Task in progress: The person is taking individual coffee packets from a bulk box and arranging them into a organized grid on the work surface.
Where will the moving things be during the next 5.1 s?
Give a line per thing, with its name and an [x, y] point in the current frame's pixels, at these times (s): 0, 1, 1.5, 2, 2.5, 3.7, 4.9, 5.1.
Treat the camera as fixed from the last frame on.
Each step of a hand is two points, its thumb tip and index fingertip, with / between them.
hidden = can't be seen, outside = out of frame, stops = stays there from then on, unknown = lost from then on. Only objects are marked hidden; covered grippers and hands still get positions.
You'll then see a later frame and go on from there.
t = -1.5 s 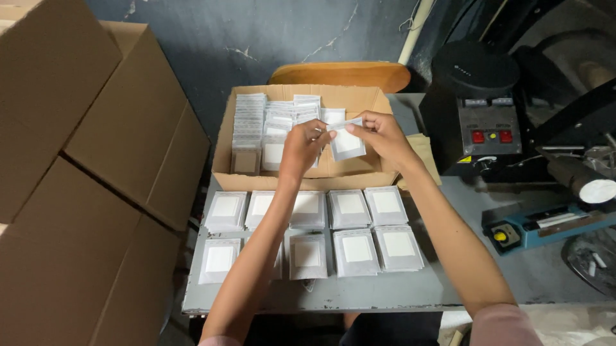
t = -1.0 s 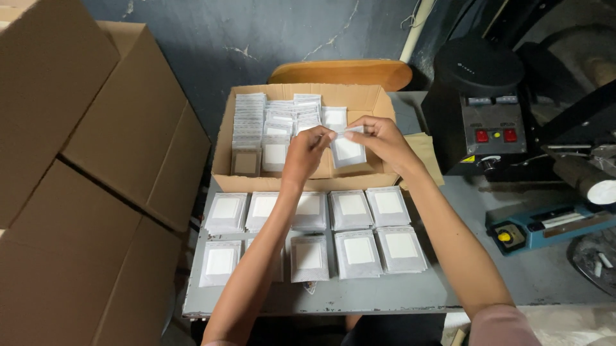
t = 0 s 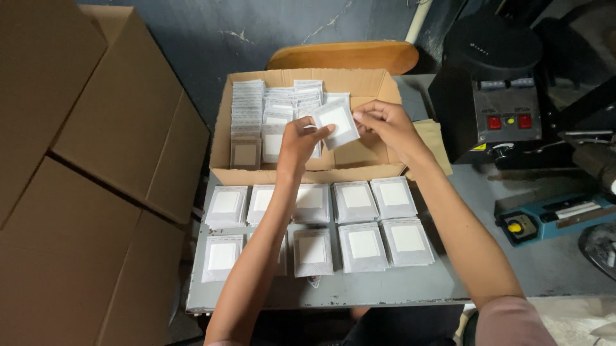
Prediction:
white coffee packet: [336, 124] [341, 132] [327, 119] [328, 121] [341, 138] [340, 121] [335, 123] [340, 125]
left hand: [335, 127]/[325, 127] [339, 133]/[333, 128] [325, 121]/[318, 116] [325, 122]/[316, 116] [344, 131]/[338, 123] [337, 131]/[324, 118] [331, 120]/[324, 133] [333, 123]/[327, 134]
right hand: [355, 119]/[352, 114] [351, 121]/[351, 120] [352, 116]/[349, 125] [345, 135]/[347, 139] [347, 138]/[343, 117] [352, 127]/[354, 96] [343, 129]/[342, 144] [348, 124]/[348, 134]

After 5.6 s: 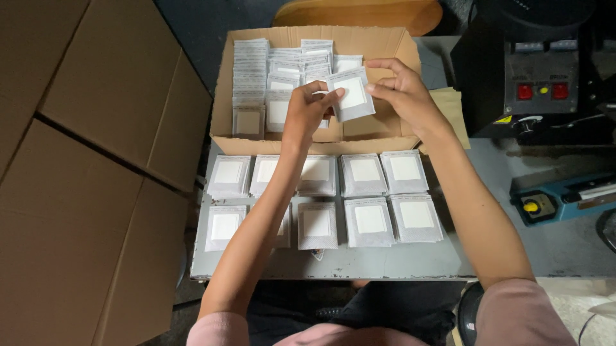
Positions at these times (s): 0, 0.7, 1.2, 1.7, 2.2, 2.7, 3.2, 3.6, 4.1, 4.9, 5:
white coffee packet: [350, 94] [360, 107] [354, 85] [355, 90] [353, 161] [321, 227] stops
left hand: [344, 89]/[331, 99] [351, 104]/[345, 110] [344, 90]/[337, 95] [332, 94]/[316, 104] [311, 179]/[300, 168] [290, 233]/[281, 222] [282, 238]/[279, 222] [289, 238]/[285, 221] [294, 236]/[287, 220] [316, 101]/[310, 92] [321, 95]/[313, 87]
right hand: [366, 86]/[365, 65] [362, 92]/[369, 58] [363, 97]/[368, 62] [370, 81]/[379, 85] [360, 161]/[377, 144] [323, 228]/[325, 225] [310, 257]/[307, 242] [311, 252]/[307, 247] [315, 253]/[312, 246] [369, 101]/[371, 88] [364, 93]/[369, 83]

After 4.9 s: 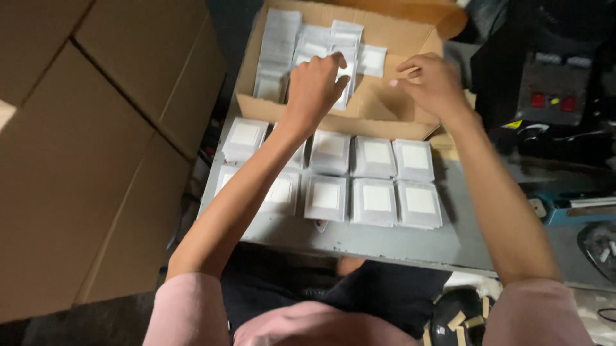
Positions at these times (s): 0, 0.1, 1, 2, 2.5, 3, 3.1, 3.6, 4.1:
white coffee packet: [371, 61] [371, 61] [373, 59] [389, 58] [388, 79] [387, 85] [388, 86] [376, 85] [387, 77]
left hand: [344, 77]/[339, 67] [347, 74]/[342, 65] [355, 49]/[371, 40] [378, 40]/[369, 32] [379, 62]/[378, 63] [373, 65]/[376, 73] [375, 66]/[378, 74] [367, 61]/[371, 71] [390, 75]/[385, 68]
right hand: [394, 84]/[398, 72] [390, 77]/[395, 69] [390, 50]/[387, 47] [398, 55]/[393, 35] [392, 77]/[390, 57] [395, 71]/[396, 57] [397, 66]/[399, 53] [396, 65]/[394, 70] [394, 66]/[393, 72]

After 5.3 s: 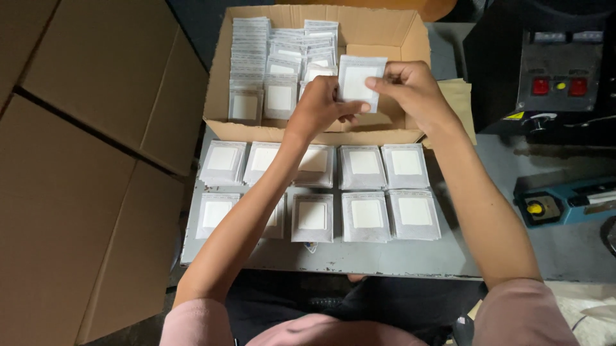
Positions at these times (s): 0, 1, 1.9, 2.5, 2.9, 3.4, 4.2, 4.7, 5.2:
white coffee packet: [361, 84] [371, 76] [357, 83] [352, 75] [354, 75] [355, 77] [363, 77] [362, 75] [366, 102]
left hand: [371, 110]/[358, 104] [361, 90]/[351, 106] [372, 89]/[353, 95] [341, 76]/[336, 80] [353, 82]/[338, 75] [354, 86]/[325, 90] [355, 81]/[330, 87] [351, 82]/[343, 87] [360, 86]/[354, 93]
right hand: [368, 82]/[367, 84] [376, 69]/[377, 73] [366, 91]/[368, 88] [366, 83]/[376, 58] [363, 82]/[368, 81] [359, 95]/[359, 78] [358, 100]/[357, 103] [377, 68]/[369, 70] [363, 86]/[364, 86]

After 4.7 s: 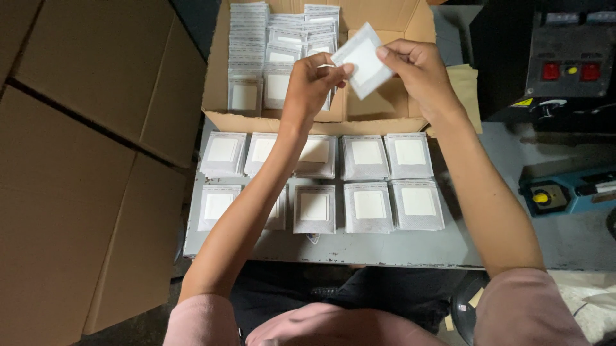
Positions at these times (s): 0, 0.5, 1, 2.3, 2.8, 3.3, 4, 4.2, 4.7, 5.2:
white coffee packet: [364, 61] [368, 89] [377, 69] [371, 53] [370, 55] [370, 64] [333, 190] [330, 200] [321, 205] [320, 204]
left hand: [353, 68]/[344, 73] [362, 71]/[356, 79] [362, 79]/[359, 88] [362, 76]/[350, 80] [349, 69]/[337, 76] unknown
right hand: [379, 52]/[372, 54] [366, 72]/[366, 72] [380, 51]/[380, 55] [379, 57]/[373, 43] [374, 66]/[370, 62] [378, 65]/[397, 61] [319, 206]/[323, 197] [314, 215]/[313, 208] [312, 221]/[309, 211] [302, 240]/[305, 223]

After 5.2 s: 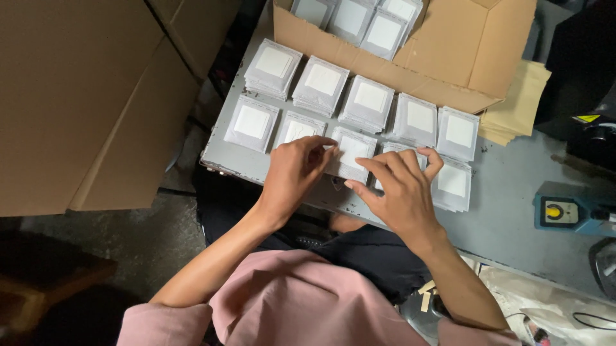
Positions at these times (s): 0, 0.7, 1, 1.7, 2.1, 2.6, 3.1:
white coffee packet: [384, 34] [384, 34] [384, 34] [391, 34] [389, 35] [405, 33] [434, 5]
left hand: [333, 149]/[333, 145] [335, 71]/[344, 56] [373, 24]/[374, 23] outside [351, 1]/outside [354, 3]/outside [373, 1]/outside
right hand: [349, 178]/[360, 161] [452, 113]/[452, 102] [469, 44]/[473, 57] [407, 27]/[417, 34] [390, 26]/[419, 5] [414, 35]/outside [447, 5]/outside

